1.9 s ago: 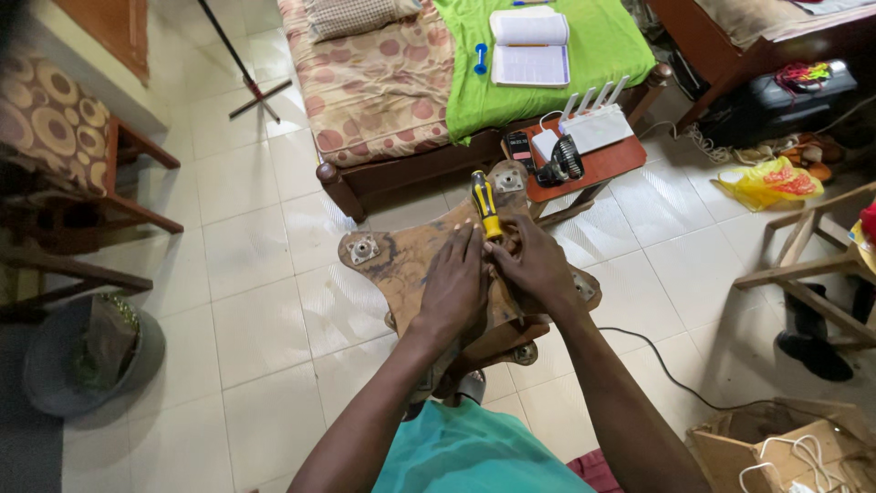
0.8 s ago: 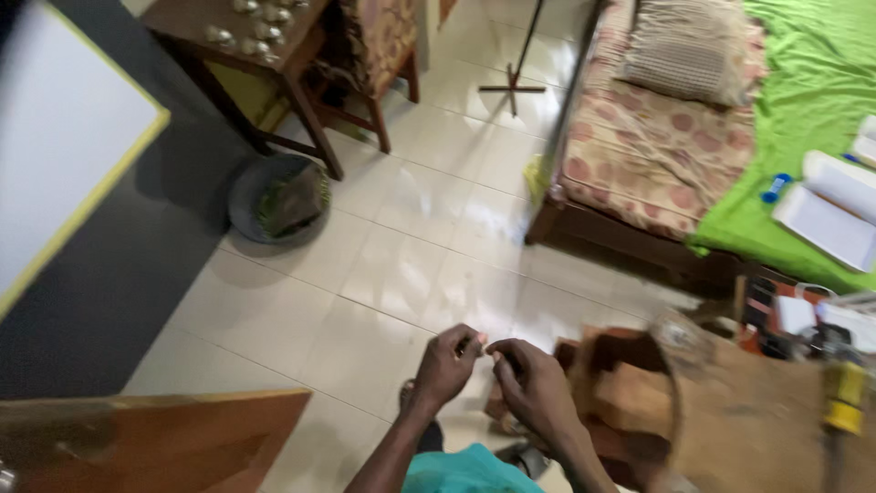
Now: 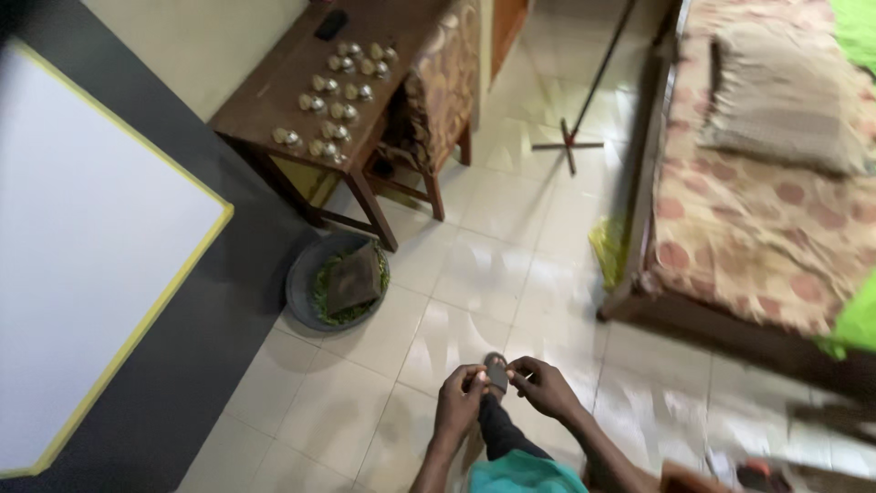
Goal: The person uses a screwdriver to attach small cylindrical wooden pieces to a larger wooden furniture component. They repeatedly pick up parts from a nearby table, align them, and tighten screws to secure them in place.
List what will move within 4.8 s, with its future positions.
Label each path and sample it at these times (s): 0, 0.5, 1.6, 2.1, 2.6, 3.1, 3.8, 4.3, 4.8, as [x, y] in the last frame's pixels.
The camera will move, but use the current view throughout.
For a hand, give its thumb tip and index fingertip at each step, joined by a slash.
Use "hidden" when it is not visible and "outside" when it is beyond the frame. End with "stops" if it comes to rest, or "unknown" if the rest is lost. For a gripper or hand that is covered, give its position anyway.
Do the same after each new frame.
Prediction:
cylindrical wooden piece: [342, 49] [342, 49] [342, 49] [342, 49] [349, 46] [355, 44] [358, 59] [370, 76] [385, 57]
round metal cap: [355, 51] [355, 51] [355, 51] [355, 51] [355, 51] [355, 51] [355, 51] [355, 51] [388, 55]
left hand: [483, 373]/[484, 368] [458, 264]/[460, 263] [387, 89]/[386, 91] [370, 58]/[366, 47] [373, 69]/[375, 72] [349, 32]/[348, 36] [341, 41]/[350, 43] [369, 56]/[368, 57] [387, 66]/[388, 63]
right hand: [507, 374]/[509, 371] [473, 245]/[476, 249] [409, 95]/[409, 100] [397, 51]/[398, 57] [391, 34]/[389, 35] [388, 49]/[385, 47] [379, 74]/[377, 75] [389, 31]/[392, 31] [402, 44]/[402, 44]

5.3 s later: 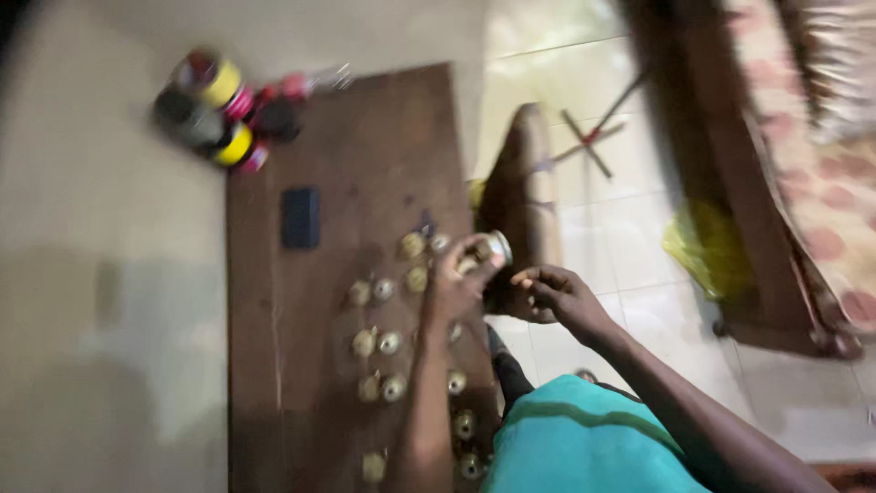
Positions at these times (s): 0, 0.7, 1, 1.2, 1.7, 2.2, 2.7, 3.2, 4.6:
cylindrical wooden piece: [469, 262] outside outside outside outside outside outside outside outside
round metal cap: [495, 249] outside outside outside outside outside outside outside outside
left hand: [499, 259]/[488, 240] outside outside outside outside outside outside outside outside
right hand: [531, 285]/[521, 284] outside outside outside outside outside outside outside outside

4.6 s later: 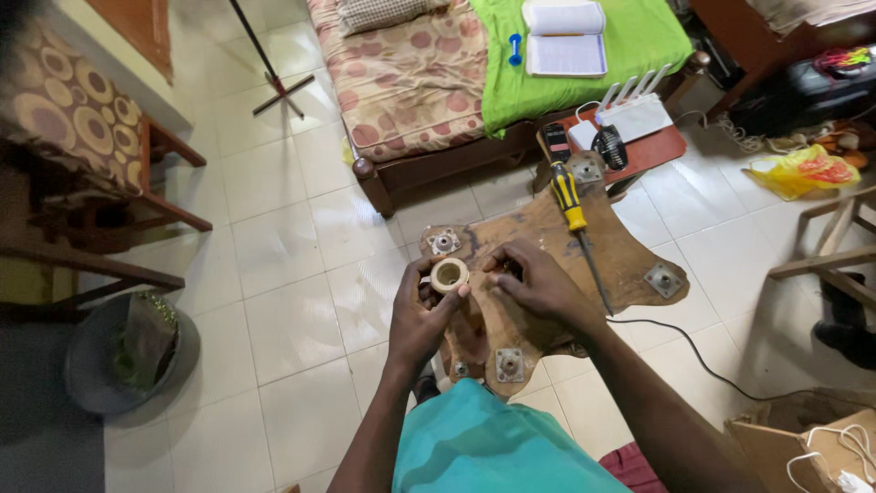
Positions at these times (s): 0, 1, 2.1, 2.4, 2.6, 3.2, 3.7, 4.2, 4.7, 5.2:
cylindrical wooden piece: [449, 275] [469, 274] [460, 277] [458, 276] [452, 271] [485, 270] [476, 281] [462, 275] [456, 262] [536, 282]
round metal cap: [430, 289] [450, 283] [442, 288] [450, 283] [455, 280] [471, 270] [463, 281] [449, 277] [438, 276] [457, 280]
left hand: [467, 287]/[445, 260] [486, 299]/[466, 251] [473, 302]/[456, 254] [472, 303]/[453, 256] [468, 297]/[446, 250] [446, 274]/[458, 262] [444, 271]/[457, 273] [438, 279]/[446, 277] [467, 284]/[454, 243] [549, 307]/[535, 264]
right hand: [494, 278]/[492, 265] [486, 269]/[494, 256] [483, 274]/[474, 260] [494, 287]/[461, 277] [485, 290]/[455, 267] [486, 267]/[479, 254] [477, 277]/[470, 260] [464, 275]/[459, 254] [481, 254]/[489, 231] [561, 237]/[596, 209]

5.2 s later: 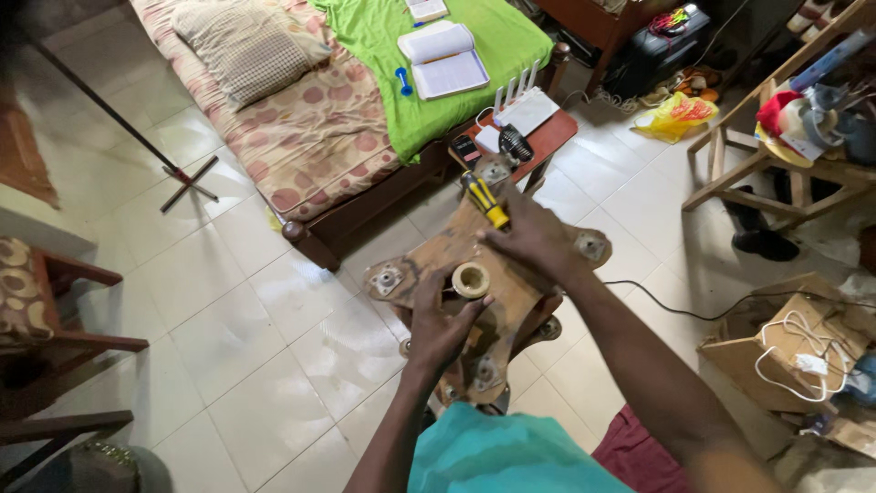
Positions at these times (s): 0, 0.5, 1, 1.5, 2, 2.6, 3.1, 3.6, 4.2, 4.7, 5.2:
yellow and black screwdriver: [490, 208] [488, 176] [427, 185] [386, 220] [386, 223] [372, 236] [365, 242] [372, 271] [354, 257] [325, 230] [329, 212]
cylindrical wooden piece: [471, 281] [427, 283] [358, 302] [355, 303] [355, 302] [354, 302] [352, 304] [352, 306] [359, 298] [374, 270] [366, 263]
round metal cap: [398, 306] [415, 306] hidden hidden hidden hidden hidden hidden hidden [367, 287] [376, 284]
left hand: [489, 299]/[464, 265] [452, 293]/[420, 268] [381, 309]/[338, 288] [376, 311]/[336, 288] [378, 314]/[339, 288] [376, 313]/[339, 288] [374, 313]/[338, 289] [372, 318]/[336, 291] [378, 311]/[345, 284] [375, 293]/[359, 252] [370, 283]/[359, 245]
right hand: [482, 234]/[503, 199] [486, 198]/[479, 201] [428, 207]/[420, 187] [395, 252]/[383, 221] [394, 254]/[382, 223] [387, 268]/[373, 235] [376, 275]/[371, 240] [393, 289]/[368, 266] [357, 291]/[359, 257] [343, 245]/[329, 207] [340, 235]/[330, 194]

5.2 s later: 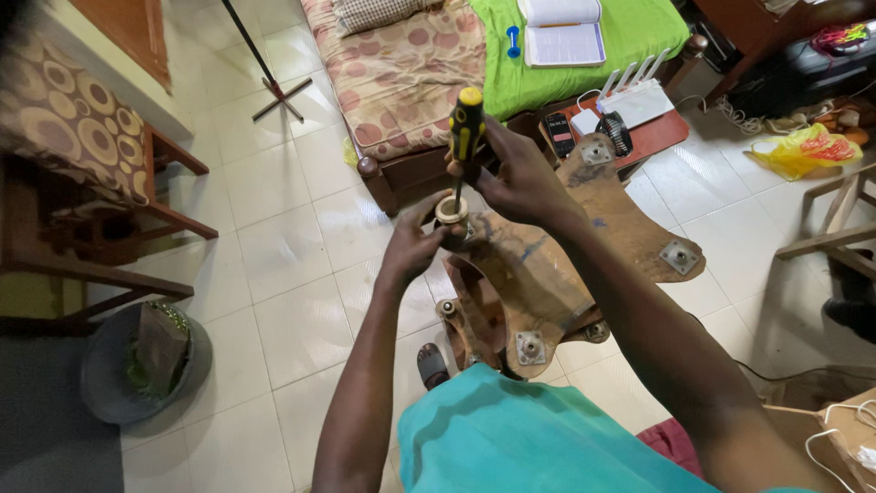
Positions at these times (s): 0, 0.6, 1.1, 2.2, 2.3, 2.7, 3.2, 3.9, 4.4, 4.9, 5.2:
yellow and black screwdriver: [465, 140] [470, 141] [475, 160] [468, 151] [467, 156] [453, 157] [467, 155] [462, 154] [472, 158] [451, 157] [463, 156]
left hand: [452, 229]/[451, 191] [457, 231]/[452, 199] [463, 238]/[455, 196] [463, 208]/[453, 179] [459, 198]/[451, 179] [460, 200]/[458, 190] [453, 211]/[468, 191] [462, 199]/[471, 189] [466, 209]/[464, 198] [460, 208]/[469, 195] [461, 215]/[470, 200]
right hand: [454, 170]/[455, 128] [456, 170]/[458, 136] [469, 189]/[465, 158] [439, 190]/[462, 148] [437, 192]/[461, 151] [463, 145]/[452, 94] [452, 143]/[460, 106] [456, 134]/[442, 92] [436, 150]/[472, 111] [455, 135]/[436, 108] [455, 140]/[458, 109]

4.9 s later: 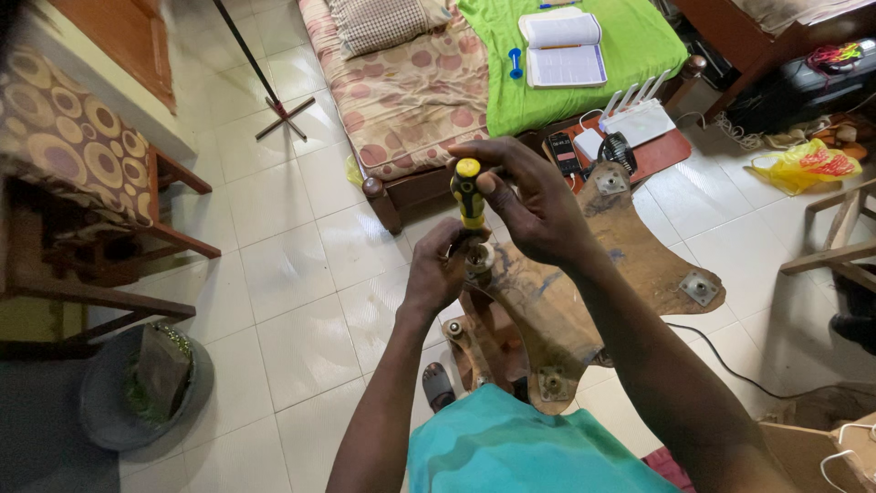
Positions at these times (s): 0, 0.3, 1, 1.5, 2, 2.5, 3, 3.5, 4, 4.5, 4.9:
yellow and black screwdriver: [469, 196] [481, 194] [483, 194] [482, 184] [457, 193] [481, 180] [482, 189] [473, 214] [480, 204] [477, 203] [484, 177]
left hand: [476, 242]/[485, 230] [476, 248]/[485, 233] [476, 250]/[482, 238] [488, 264]/[484, 242] [495, 284]/[478, 236] [497, 286]/[478, 245] [497, 283]/[477, 241] [477, 257]/[481, 249] [478, 255]/[482, 246] [476, 261]/[481, 251] [495, 279]/[471, 246]
right hand: [478, 181]/[459, 153] [477, 185]/[480, 153] [500, 182]/[479, 201] [448, 178]/[461, 187] [444, 172]/[438, 176] [453, 168]/[472, 182] [478, 166]/[473, 165] [467, 215]/[457, 188] [456, 221]/[469, 192] [471, 189]/[482, 213] [468, 162]/[464, 182]

